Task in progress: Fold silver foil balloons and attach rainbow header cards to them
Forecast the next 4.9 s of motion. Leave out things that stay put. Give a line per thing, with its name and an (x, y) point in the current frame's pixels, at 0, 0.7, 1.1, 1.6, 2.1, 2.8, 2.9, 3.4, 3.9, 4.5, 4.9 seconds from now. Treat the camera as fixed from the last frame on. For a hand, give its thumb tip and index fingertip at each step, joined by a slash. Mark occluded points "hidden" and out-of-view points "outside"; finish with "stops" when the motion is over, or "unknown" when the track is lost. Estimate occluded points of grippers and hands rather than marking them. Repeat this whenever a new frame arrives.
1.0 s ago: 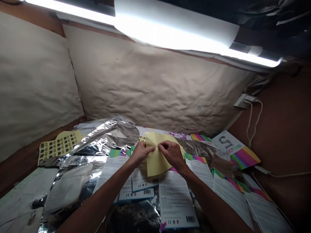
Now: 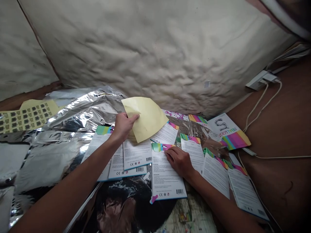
yellow sticker backing sheet: (145, 118) (147, 120) (149, 121) (145, 113) (149, 109) (152, 120) (153, 119) (152, 119) (152, 119) (152, 117) (153, 122)
left hand: (141, 115)/(139, 114) (142, 121)/(140, 117) (147, 124)/(145, 119) (152, 123)/(150, 120) (154, 125)/(153, 121) (155, 126)/(151, 121) (155, 126)/(150, 121) unknown
right hand: (168, 153)/(165, 153) (170, 138)/(167, 135) (150, 127)/(148, 125) (151, 123)/(149, 123) (155, 124)/(152, 125) (187, 137)/(184, 138) (214, 149)/(209, 149) (222, 163)/(218, 162) (218, 166)/(213, 160) (175, 136)/(172, 133) (157, 129)/(157, 119)

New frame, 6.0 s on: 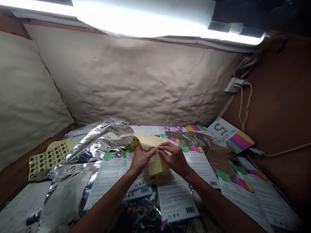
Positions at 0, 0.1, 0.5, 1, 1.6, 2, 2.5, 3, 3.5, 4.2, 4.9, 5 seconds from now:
yellow sticker backing sheet: (153, 150) (153, 152) (153, 150) (151, 150) (154, 150) (155, 151) (157, 152) (158, 153) (160, 153) (162, 155) (163, 153) (163, 153)
left hand: (158, 148)/(156, 145) (158, 147)/(156, 146) (159, 150)/(159, 149) (160, 153)/(161, 150) (161, 151)/(162, 148) (163, 151)/(162, 150) (162, 152)/(163, 152) (165, 154)/(166, 156) (166, 156)/(167, 158) (169, 162)/(169, 165) (169, 164)/(169, 168) (169, 163)/(168, 169)
right hand: (160, 151)/(155, 148) (159, 151)/(155, 148) (160, 150)/(157, 149) (164, 151)/(161, 152) (163, 153)/(161, 152) (164, 152)/(160, 154) (165, 154)/(162, 154) (168, 155)/(165, 155) (169, 155)/(167, 156) (173, 163)/(170, 163) (197, 150)/(196, 151) (198, 152)/(196, 152)

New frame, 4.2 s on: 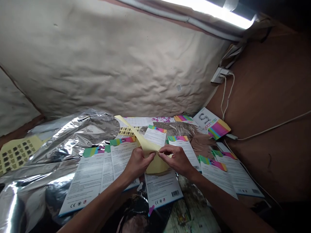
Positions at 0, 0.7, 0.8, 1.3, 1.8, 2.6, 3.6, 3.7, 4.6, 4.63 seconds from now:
yellow sticker backing sheet: (148, 147) (150, 144) (150, 145) (150, 145) (150, 145) (149, 148) (93, 149) (94, 150) (90, 159) (90, 159)
left hand: (156, 153)/(156, 156) (156, 154)/(156, 158) (156, 154)/(155, 159) (156, 155)/(156, 160) (156, 154)/(155, 159) (147, 143)/(149, 139) (94, 156)/(99, 148) (94, 155)/(100, 150) stops
right hand: (159, 153)/(157, 154) (183, 139)/(181, 140) (183, 140)/(182, 141) (181, 142)/(180, 143) (180, 144)/(179, 145) (177, 147)/(175, 140) (123, 144)/(123, 126) (116, 146)/(110, 137) (100, 156)/(96, 155) (100, 156)/(96, 154)

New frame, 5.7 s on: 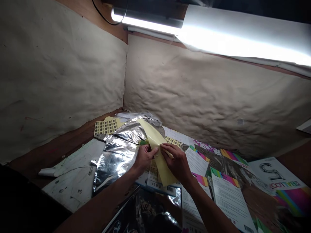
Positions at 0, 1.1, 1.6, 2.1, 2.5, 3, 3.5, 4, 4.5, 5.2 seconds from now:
yellow sticker backing sheet: (159, 150) (162, 157) (164, 161) (110, 131) (119, 131) (121, 132) (122, 132) (124, 131) (126, 130) (160, 137)
left hand: (161, 148)/(160, 148) (161, 149)/(161, 147) (163, 159)/(164, 153) (126, 128)/(122, 128) (130, 130)/(125, 128) (132, 130)/(128, 129) (132, 131)/(129, 129) (134, 131)/(131, 131) (134, 131)/(132, 131) (148, 137)/(147, 137)
right hand: (163, 151)/(159, 146) (163, 152)/(160, 150) (165, 153)/(161, 155) (167, 140)/(166, 141) (153, 146)/(152, 147) (151, 150)/(150, 152) (150, 155)/(147, 153) (162, 141)/(161, 142) (150, 154)/(151, 151) (175, 136)/(182, 130)

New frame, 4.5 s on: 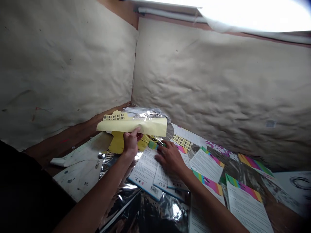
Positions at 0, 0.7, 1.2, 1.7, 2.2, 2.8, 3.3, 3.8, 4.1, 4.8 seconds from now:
yellow sticker backing sheet: (133, 126) (169, 136) (169, 137) (164, 137) (160, 135) (159, 139) (147, 132) (146, 137) (147, 141) (148, 139)
left hand: (142, 127)/(139, 128) (157, 135)/(155, 135) (160, 138)/(159, 141) (167, 147)/(165, 149) (169, 149)/(166, 148) (164, 144)/(162, 143) (165, 144)/(163, 141) (166, 145)/(162, 140) (166, 147)/(162, 139) (168, 150)/(166, 144)
right hand: (158, 153)/(158, 150) (187, 136)/(195, 129) (187, 135)/(199, 130) (168, 149)/(165, 148) (167, 149)/(167, 146) (167, 148)/(165, 143) (168, 147)/(165, 144) (168, 148)/(165, 145) (172, 147)/(168, 146) (172, 149)/(168, 148)

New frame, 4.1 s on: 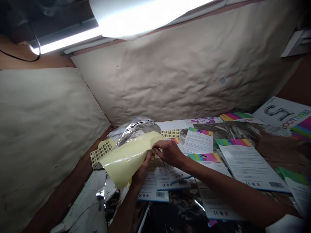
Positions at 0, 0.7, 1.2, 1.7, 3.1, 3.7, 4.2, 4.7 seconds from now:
yellow sticker backing sheet: (130, 157) (131, 155) (132, 156) (130, 155) (144, 151) stops
rainbow header card: (177, 163) (177, 163) (177, 163) (177, 163) (189, 207) (188, 209) (188, 209) (189, 212)
left hand: (151, 152)/(145, 146) (153, 153)/(149, 149) (154, 153)/(151, 149) (140, 148)/(140, 148) (154, 153)/(160, 158) (155, 154)/(160, 159) (154, 154)/(160, 159) (154, 153)/(158, 157)
right hand: (155, 148)/(151, 150) (156, 151)/(152, 151) (157, 152)/(153, 152) (172, 139)/(171, 140) (176, 176)/(176, 179) (171, 163)/(168, 164) (171, 171)/(168, 170) (178, 192)/(167, 173)

